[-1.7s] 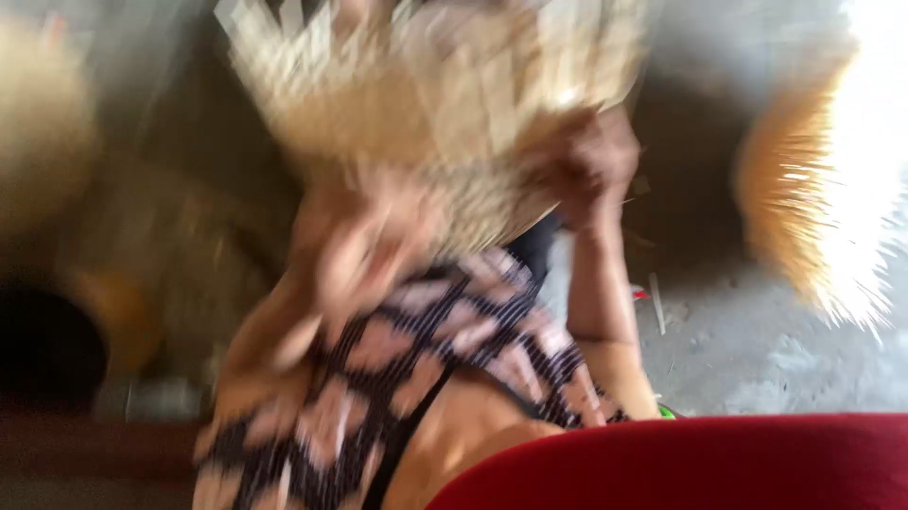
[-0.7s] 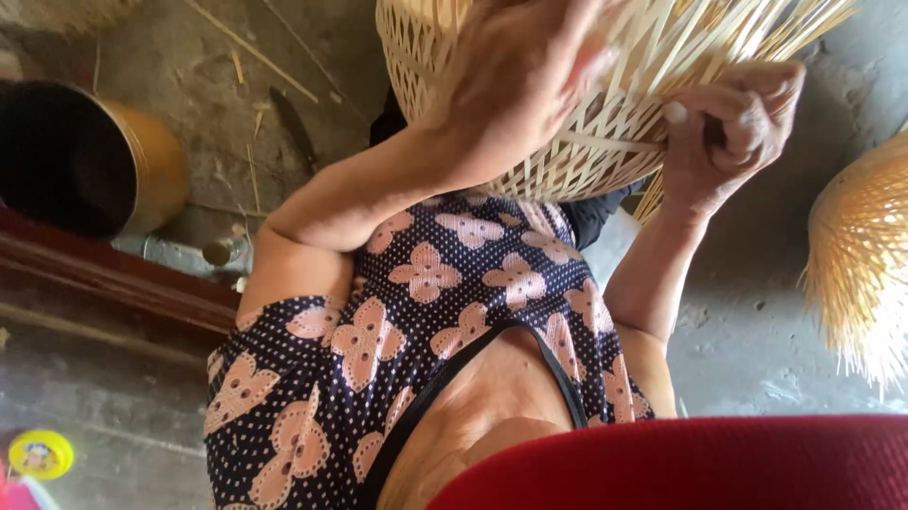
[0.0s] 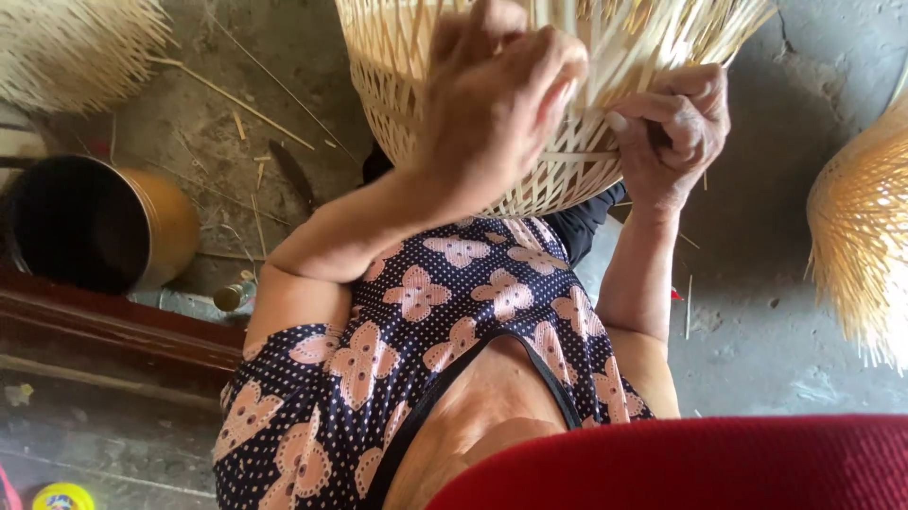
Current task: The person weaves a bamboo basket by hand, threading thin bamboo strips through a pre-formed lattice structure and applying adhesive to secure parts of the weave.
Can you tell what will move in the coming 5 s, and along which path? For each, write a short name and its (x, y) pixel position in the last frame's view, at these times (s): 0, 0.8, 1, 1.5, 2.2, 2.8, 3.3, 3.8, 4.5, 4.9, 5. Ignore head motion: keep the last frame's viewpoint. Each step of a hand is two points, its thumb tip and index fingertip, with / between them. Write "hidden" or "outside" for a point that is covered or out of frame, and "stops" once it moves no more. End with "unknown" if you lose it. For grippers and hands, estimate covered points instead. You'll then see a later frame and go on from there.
open-lattice bamboo basket: (532, 85) (522, 75) (508, 78) (517, 91) (511, 87) (514, 87) (514, 88) (514, 87) (511, 101) (499, 106) (499, 108)
long thin bamboo strip: hidden (742, 93) (752, 110) (698, 119) (732, 169) (718, 192) (734, 159) (732, 141) (667, 104) (631, 100) (630, 102)
left hand: (586, 64)/(574, 59) (557, 99)/(595, 65) (564, 105)/(596, 71) (563, 101)/(576, 91) (561, 104)/(572, 94) (565, 107)/(568, 92) (570, 124)/(579, 99) (564, 99)/(606, 52) (565, 109)/(593, 48) (550, 112)/(578, 48) (541, 113)/(575, 49)
right hand: (600, 109)/(620, 106) (638, 136)/(653, 131) (667, 123)/(671, 116) (630, 109)/(644, 83) (614, 118)/(625, 108) (601, 99)/(628, 94) (605, 107)/(624, 100) (645, 93)/(670, 81) (594, 182)/(616, 140) (576, 196)/(600, 155) (576, 197)/(599, 154)

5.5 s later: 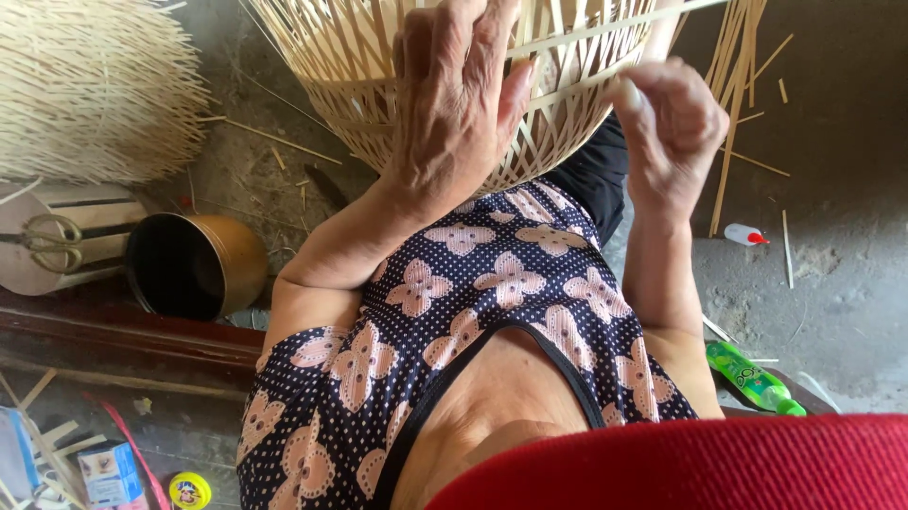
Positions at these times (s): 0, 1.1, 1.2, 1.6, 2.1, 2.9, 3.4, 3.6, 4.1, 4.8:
long thin bamboo strip: (617, 25) (676, 38) (682, 35) (682, 17) (695, 22) (707, 67) (722, 38) (716, 90) (719, 142) (714, 18)
left hand: (519, 67)/outside (542, 58)/(527, 45) (537, 61)/(536, 39) (527, 51)/(536, 4) (526, 62)/(521, 13) (534, 73)/outside (526, 80)/(511, 53) (528, 76)/(508, 59) (525, 79)/(500, 59) (516, 71)/(504, 45)
right hand: (614, 97)/(617, 85) (567, 63)/(572, 53) (560, 68)/(571, 69) (594, 87)/(617, 51) (588, 61)/(596, 37) (568, 39)/(567, 22) (553, 34)/outside (551, 40)/outside (545, 52)/(549, 23) (529, 74)/(541, 62)

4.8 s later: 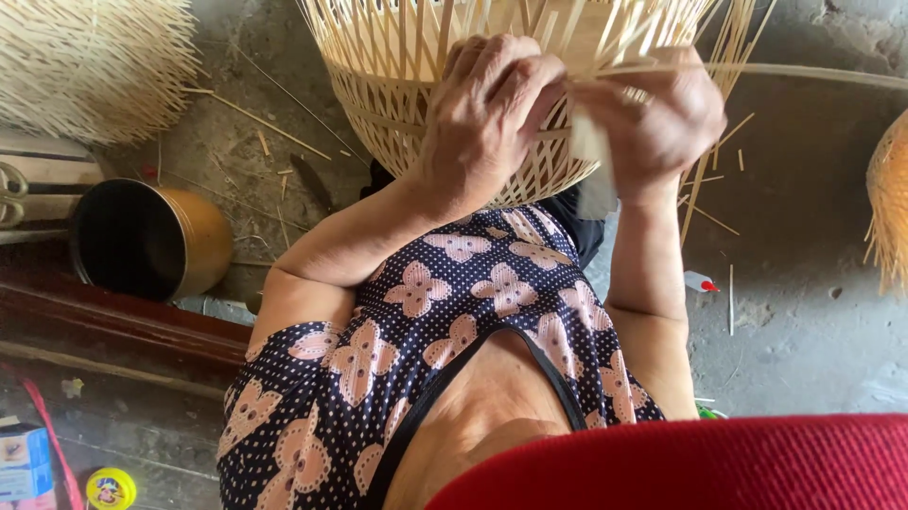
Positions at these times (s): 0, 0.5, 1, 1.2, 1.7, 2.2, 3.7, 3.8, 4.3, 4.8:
open-lattice bamboo basket: (494, 85) (493, 88) (497, 96) (497, 98) (500, 101) (493, 102) (495, 103) (497, 105) (499, 103) (490, 104)
long thin bamboo strip: (738, 68) (708, 38) (602, 50) (594, 52) (614, 58) (605, 58) (595, 62) (594, 66) stops
left hand: (551, 89)/(548, 63) (543, 61)/(536, 62) (558, 43)/(550, 3) (572, 64)/(565, 21) (568, 52)/(558, 15) (573, 55)/(568, 23) (552, 56)/(552, 33) (554, 59)/(540, 22) (577, 120)/(559, 39) (546, 139)/(599, 136)
right hand: (564, 92)/(581, 83) (629, 75)/(644, 63) (634, 78)/(644, 61) (635, 76)/(652, 45) (634, 94)/(646, 99) (578, 115)/(593, 129) (582, 122)/(598, 106) (621, 96)/(630, 92) (609, 76)/(626, 66) (613, 71)/(626, 61)

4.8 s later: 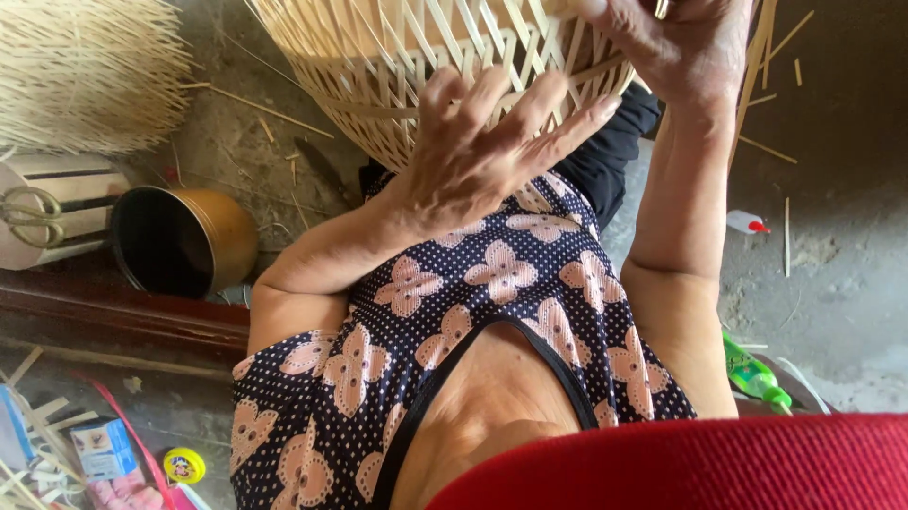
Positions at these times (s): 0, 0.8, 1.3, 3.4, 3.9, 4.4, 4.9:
open-lattice bamboo basket: (461, 71) (463, 78) (472, 69) (472, 70) (491, 78) (490, 74) (522, 49)
long thin bamboo strip: (589, 7) (594, 12) (597, 3) outside outside (763, 3) outside
left hand: (531, 104)/(586, 102) (537, 171)/(536, 122) (538, 172)/(523, 98) (554, 9)/outside (348, 50)/(271, 7) (279, 63)/(309, 15) (332, 32)/outside
right hand: (608, 8)/outside (595, 50)/(599, 35) (606, 28)/(614, 2) outside (764, 23)/outside outside outside

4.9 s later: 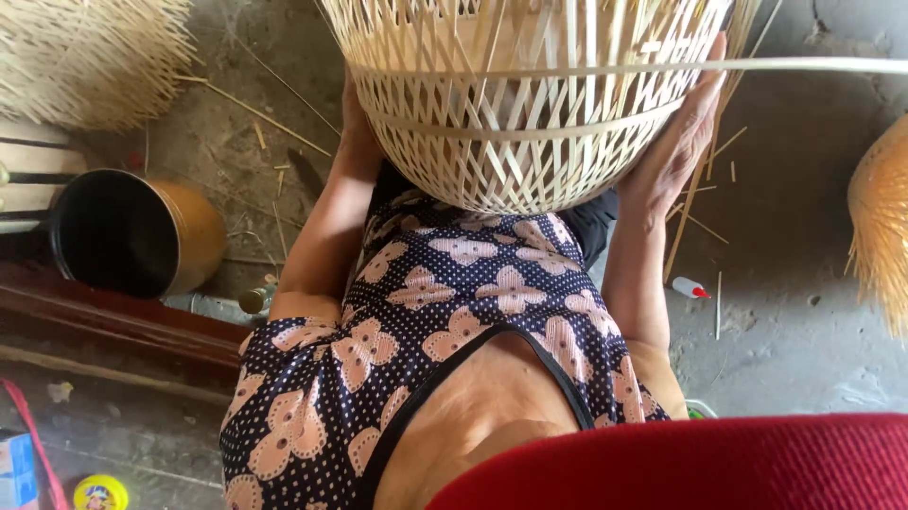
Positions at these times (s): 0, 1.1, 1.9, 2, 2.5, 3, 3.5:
open-lattice bamboo basket: (522, 92) (512, 84) (513, 84) (513, 85) (506, 81) (506, 82) (503, 91)
long thin bamboo strip: (738, 64) (715, 45) (701, 97) (697, 98) (697, 74) (684, 64) (679, 66)
left hand: (349, 45)/(392, 28) (508, 82)/(496, 60) (507, 84)/(493, 61) (505, 86)/(494, 64) (512, 67)/(506, 22) (513, 66)/(524, 34) (510, 70)/(521, 37)
right hand: (720, 87)/(720, 35) (559, 66)/(611, 51) (550, 85)/(570, 68) (550, 78)/(563, 69) (549, 72)/(564, 53) (564, 152)/(623, 84) (555, 176)/(597, 106)

